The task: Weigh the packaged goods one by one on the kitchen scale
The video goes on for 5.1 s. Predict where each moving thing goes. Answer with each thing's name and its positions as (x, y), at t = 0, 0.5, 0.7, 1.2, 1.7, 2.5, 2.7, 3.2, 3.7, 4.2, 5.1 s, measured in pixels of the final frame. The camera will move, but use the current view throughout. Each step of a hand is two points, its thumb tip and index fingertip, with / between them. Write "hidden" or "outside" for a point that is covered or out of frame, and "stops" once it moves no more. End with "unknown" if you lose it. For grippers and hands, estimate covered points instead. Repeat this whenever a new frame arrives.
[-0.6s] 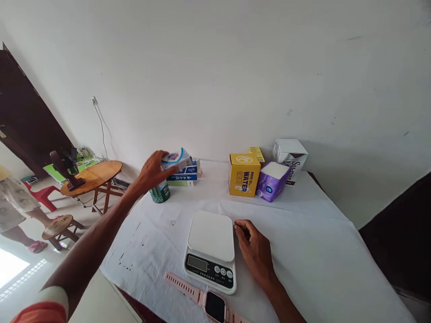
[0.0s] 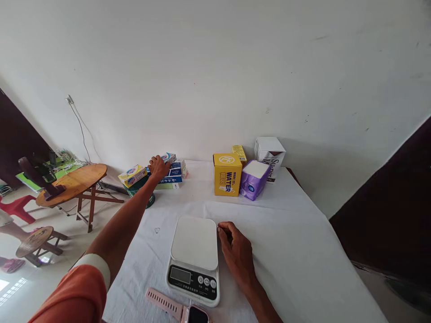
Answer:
yellow WATER box: (227, 175) (227, 175) (228, 174) (226, 173) (191, 217) (193, 223) (188, 217) (166, 188) stops
purple tissue pack: (254, 179) (254, 179) (254, 179) (254, 179) (254, 179) (254, 179) (254, 179) (254, 179) (254, 179) (259, 178) (193, 221)
left hand: (169, 163)/(162, 159) (198, 165)/(189, 151) (234, 175)/(217, 152) (229, 175)/(223, 153) (191, 234)/(194, 190) (190, 241)/(200, 187) (185, 223)/(194, 189) (168, 194)/(170, 169) (176, 188)/(179, 164) (276, 186)/(253, 167) (189, 232)/(185, 201)

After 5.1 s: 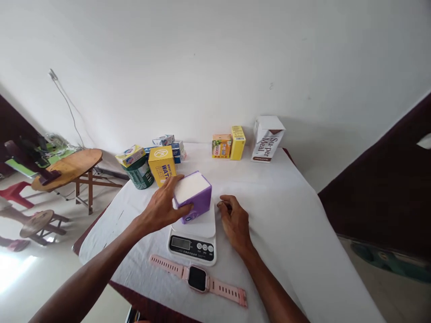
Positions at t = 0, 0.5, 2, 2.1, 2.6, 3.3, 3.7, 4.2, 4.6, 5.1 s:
purple tissue pack: (193, 197) (196, 195) (139, 190) stops
white Super Meal box: (268, 138) (268, 138) (268, 138) (268, 138) (267, 138) (290, 163) (219, 203) (209, 208) (179, 179) (169, 182)
left hand: (190, 206)/(186, 177) (194, 208)/(178, 187) (175, 197)/(180, 190) (177, 199)/(181, 192) (180, 200)/(184, 190) (176, 199)/(188, 196) (169, 193)/(185, 195) (169, 204)/(178, 203) (171, 230)/(179, 223) (172, 231)/(179, 224)
right hand: (221, 202)/(219, 198) (216, 203)/(217, 200) (221, 200)/(222, 198) (231, 187)/(238, 185) (252, 143)/(281, 139) (282, 175)/(301, 167) (210, 222)/(233, 196) (200, 229)/(227, 200) (171, 185)/(183, 160) (168, 183)/(166, 163)

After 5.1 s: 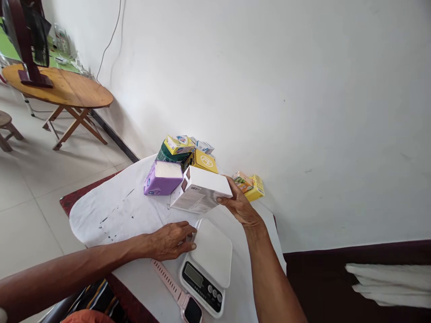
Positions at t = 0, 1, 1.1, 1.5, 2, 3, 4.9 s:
orange wrapped pack: (242, 182) (244, 181) (243, 181) (246, 196) (250, 223) (241, 255) (159, 198)
pink smartwatch: (193, 311) (193, 311) (193, 311) (193, 311) (193, 311) (193, 311) outside
left hand: (196, 246)/(199, 239) (201, 237)/(205, 231) (201, 236)/(205, 230) (200, 234)/(203, 230) (202, 235)/(199, 237) (193, 248)/(193, 244) outside/(187, 313)
right hand: (218, 200)/(218, 176) (231, 178)/(250, 186) (231, 177)/(251, 186) unknown

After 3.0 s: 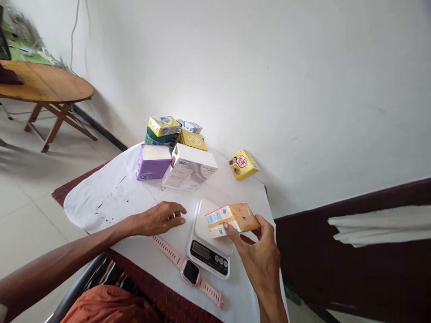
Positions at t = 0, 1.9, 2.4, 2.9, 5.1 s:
orange wrapped pack: (231, 220) (149, 181) stops
yellow cream puff snack box: (244, 164) (244, 164) (247, 181) (252, 212) hidden
pink smartwatch: (191, 272) (187, 284) (193, 280) (206, 272) (181, 293)
left hand: (185, 219)/(186, 216) (183, 282)/(187, 273) unknown
right hand: (227, 223)/(252, 213) (240, 176)/(259, 179) unknown

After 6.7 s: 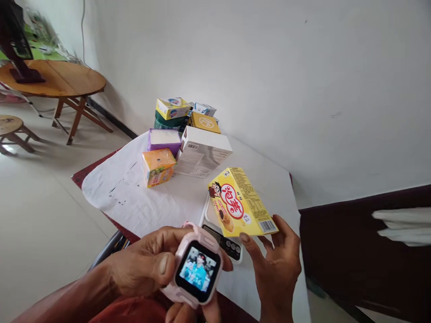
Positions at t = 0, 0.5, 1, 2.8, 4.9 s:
white Super Meal box: (203, 152) (203, 152) (203, 152) (203, 152) (311, 170)
yellow cream puff snack box: (239, 204) (240, 203) (256, 149) (251, 144) (251, 144)
pink smartwatch: (198, 269) (199, 239) (217, 199) (249, 266) (202, 247)
left hand: (169, 257)/(228, 273) (186, 221)/(219, 238) (207, 177)/(231, 200) (223, 247)/(267, 259) (201, 243)/(202, 231)
right hand: (243, 233)/(274, 215) (237, 217)/(249, 210) (251, 154)/(262, 153) (237, 210)/(258, 192) (315, 169)/(357, 178)

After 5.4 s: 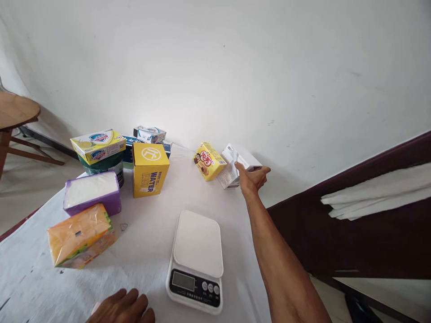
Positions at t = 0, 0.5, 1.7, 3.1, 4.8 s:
yellow WATER box: (150, 169) (150, 169) (157, 178) (251, 241) (218, 190)
right hand: (237, 165)/(256, 167) (235, 170)/(254, 167) (152, 183)/(191, 159) (235, 263)/(276, 252) (75, 255)/(116, 206)

